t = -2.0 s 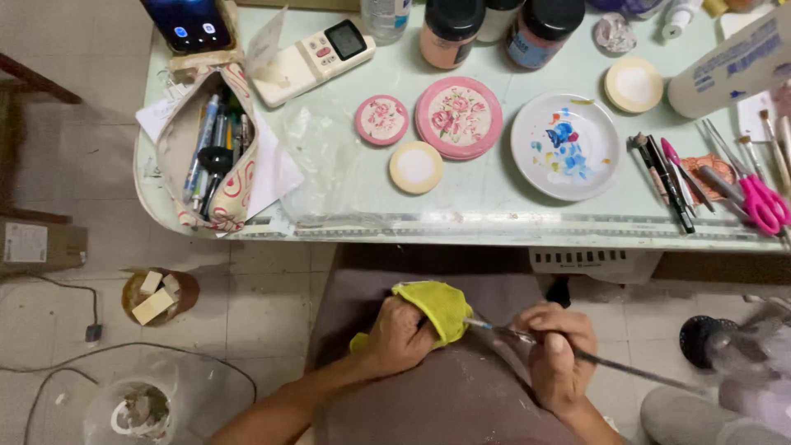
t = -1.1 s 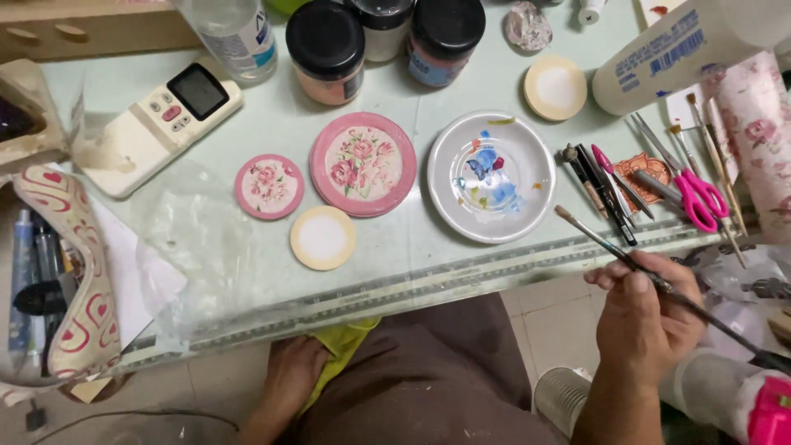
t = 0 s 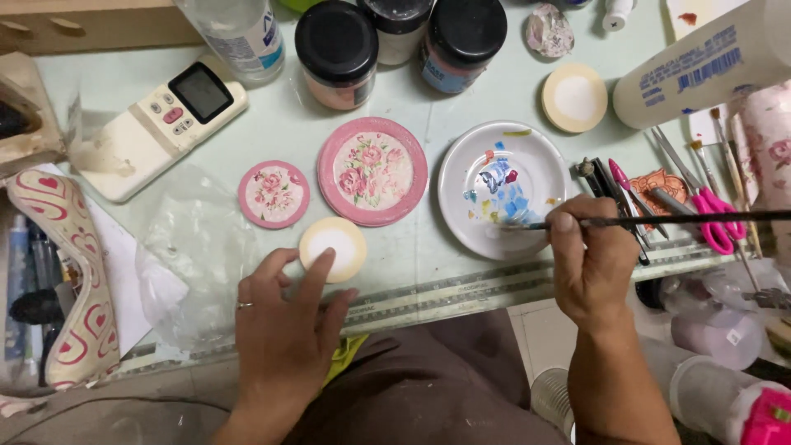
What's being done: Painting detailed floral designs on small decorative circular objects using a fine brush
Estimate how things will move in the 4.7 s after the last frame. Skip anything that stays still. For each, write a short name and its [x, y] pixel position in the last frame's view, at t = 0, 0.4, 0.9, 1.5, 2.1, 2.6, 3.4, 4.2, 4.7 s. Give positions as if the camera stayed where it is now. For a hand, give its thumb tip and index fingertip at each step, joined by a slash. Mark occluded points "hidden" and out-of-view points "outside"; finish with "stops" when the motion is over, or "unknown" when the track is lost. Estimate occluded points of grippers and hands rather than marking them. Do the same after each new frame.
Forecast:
long black-handled paintbrush: [655, 219] [630, 274] [578, 367] [484, 431] [454, 437] [504, 428] [490, 427] [466, 402] [648, 304]
small pink floral disc: [273, 194] [273, 194] [284, 200] [337, 298] [343, 311] [340, 326] [337, 317] [343, 316] [344, 321]
cream disc with white center: [332, 248] [313, 295] [353, 395] stops
left hand: [346, 293]/[325, 258] [302, 287]/[274, 267] [297, 229]/[214, 183] [318, 351]/[304, 318] [330, 364]/[309, 338] [330, 371]/[330, 330] [321, 359]/[326, 321] [332, 359]/[332, 319] [341, 357]/[331, 324]
right hand: [569, 219]/[558, 222] [623, 269]/[620, 250] [574, 364]/[565, 336] [474, 428]/[472, 410] [436, 435]/[439, 414] [479, 412]/[479, 394] [483, 438]/[483, 408] outside/[464, 398] [593, 278]/[585, 271]

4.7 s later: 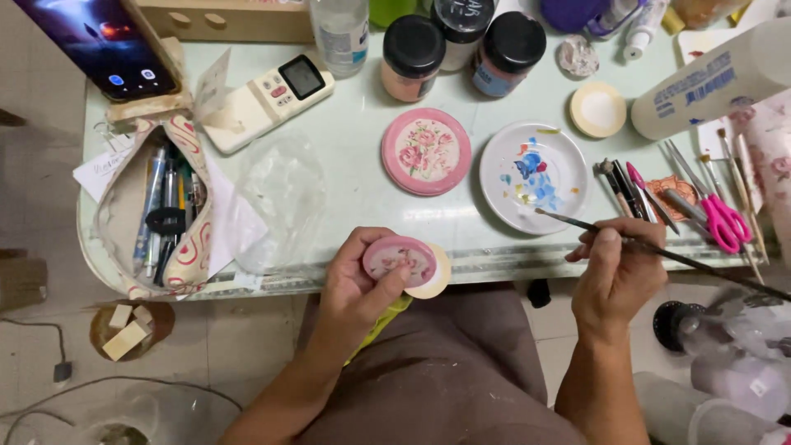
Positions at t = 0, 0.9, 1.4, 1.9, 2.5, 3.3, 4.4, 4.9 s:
long black-handled paintbrush: [661, 252] [636, 214] [508, 334] [515, 332] [525, 334] [480, 347] [517, 353] [588, 320]
small pink floral disc: [399, 262] [413, 260] [420, 265] [419, 267] [418, 265] [416, 264] [409, 261] [413, 268]
left hand: [406, 272]/[399, 247] [420, 272]/[414, 249] [434, 274]/[426, 247] [435, 276]/[429, 247] [427, 275]/[430, 249] [432, 273]/[424, 253] [416, 266]/[417, 257] [426, 283]/[426, 260]
right hand: [615, 232]/[609, 230] [583, 206]/[576, 212] [501, 332]/[500, 325] [503, 313]/[503, 312] [510, 324]/[515, 311] [469, 344]/[471, 326] [504, 355]/[498, 335] [558, 307]/[559, 299]

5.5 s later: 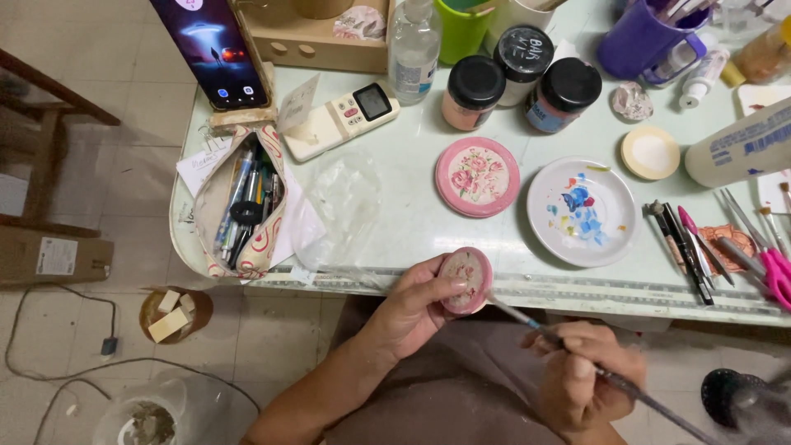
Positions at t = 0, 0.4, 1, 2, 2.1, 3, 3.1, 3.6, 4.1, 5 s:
long black-handled paintbrush: [606, 373] [612, 395] [716, 292] [672, 297] [642, 337] [633, 373] [641, 364] [645, 373] [554, 364] [572, 366]
left hand: [463, 284]/[479, 264] [454, 281]/[466, 261] [452, 284]/[463, 261] [457, 280]/[467, 262] [457, 279]/[467, 262] [460, 288]/[469, 267] [463, 292]/[470, 269] [470, 297]/[474, 274] [490, 298]/[466, 296] [468, 286]/[474, 267]
right hand: [574, 360]/[573, 350] [587, 388]/[583, 373] [633, 260]/[611, 270] [627, 275]/[621, 270] [604, 317]/[605, 302] [576, 355]/[572, 350] [587, 343]/[584, 336] [598, 350]/[593, 343] [528, 337]/[531, 327] [555, 348]/[548, 332]

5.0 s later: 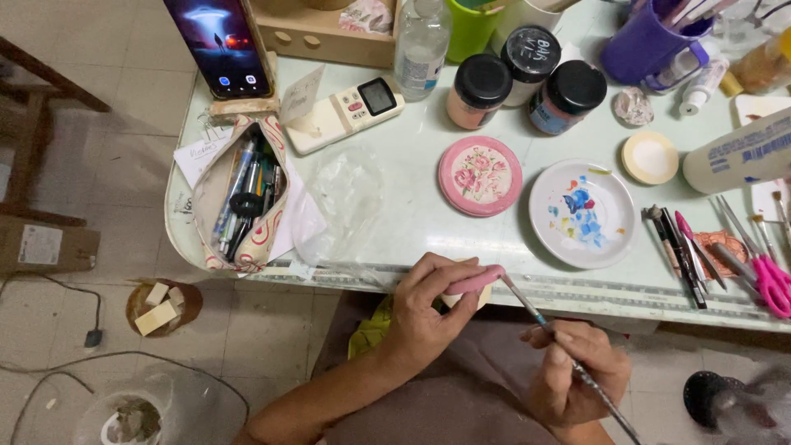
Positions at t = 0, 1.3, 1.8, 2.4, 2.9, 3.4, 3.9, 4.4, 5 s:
long black-handled paintbrush: [575, 365] [531, 387] [569, 373] [578, 373] [544, 379] [530, 384] [552, 378] [531, 377] [572, 362]
left hand: [472, 283]/[479, 264] [467, 279]/[477, 267] [459, 281]/[468, 271] [462, 283]/[469, 271] [472, 283]/[470, 270] [457, 285]/[467, 269] [465, 287]/[473, 264] [472, 310]/[478, 288] [474, 299]/[475, 274]
right hand: [558, 347]/[551, 331] [511, 375]/[516, 360] [552, 358]/[549, 348] [548, 347]/[557, 343] [526, 367]/[529, 358] [509, 372]/[516, 362] [532, 360]/[532, 352] [512, 370]/[512, 350] [550, 337]/[554, 327]

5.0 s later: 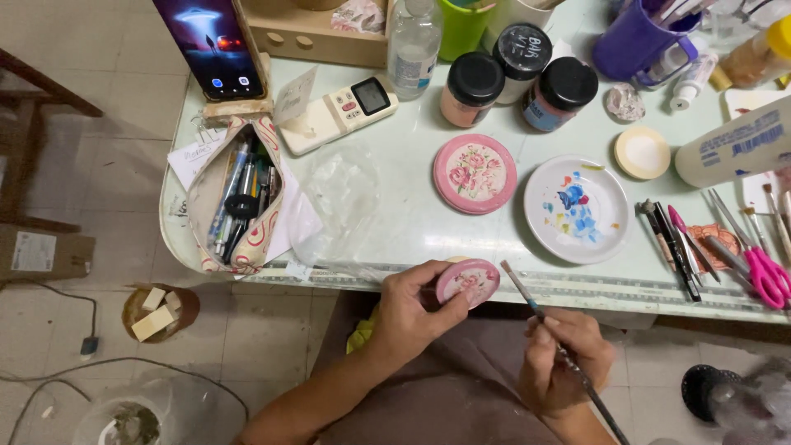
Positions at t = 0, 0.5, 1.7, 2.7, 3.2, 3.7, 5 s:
long black-handled paintbrush: [569, 356] [579, 371] [576, 311] [692, 136] [655, 116] hidden [536, 406]
small pink floral disc: [468, 283] [460, 276] [423, 268] [452, 269] stops
small white paint bottle: [693, 79] [693, 79] [693, 79] [693, 79] [694, 98] [695, 121] [487, 417]
small white bottle cap: [680, 101] [680, 101] [680, 101] hidden hidden hidden [518, 414]
left hand: [470, 295]/[470, 271] [463, 284]/[462, 271] [422, 267]/[419, 242] [455, 280]/[456, 266] [461, 305]/[461, 275] [432, 290]/[423, 258] outside/[499, 440]
right hand: [546, 332]/[550, 322] [557, 351]/[556, 344] [525, 289]/[560, 254] [694, 123]/[709, 95] [723, 71]/[708, 76] [722, 154]/[708, 177] [520, 417]/[511, 402]

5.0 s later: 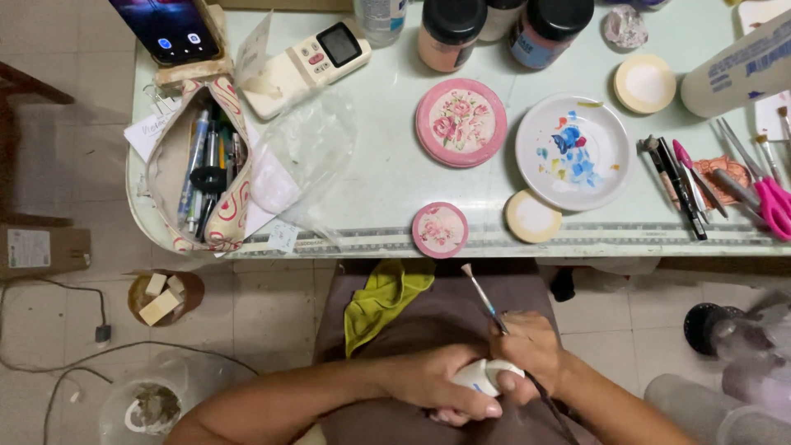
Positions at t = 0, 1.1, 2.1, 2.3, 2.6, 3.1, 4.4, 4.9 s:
long black-handled paintbrush: [525, 365] [611, 308] [631, 268] [688, 294] [763, 292] [754, 271] [697, 96] [715, 142]
small pink floral disc: [440, 230] [440, 230] [440, 230] [440, 230] [447, 233] [441, 251] [451, 241] [469, 229]
small white paint bottle: [477, 378] [460, 305] [410, 174] stops
small white bottle cap: [507, 375] [554, 296] [603, 226] stops
left hand: [496, 413]/[490, 400] [476, 338]/[490, 305] [430, 193]/[397, 148] [443, 233]/[409, 212] [454, 240]/[433, 209] [450, 259]/[432, 229] [461, 252]/[458, 229] [473, 242]/[468, 226]
right hand: [508, 377]/[501, 361] [551, 309]/[570, 289] [593, 232]/[630, 221] [699, 262]/[736, 245] [717, 266]/[707, 259] [675, 238]/[666, 237] [635, 133]/[638, 152] [658, 157]/[654, 161]

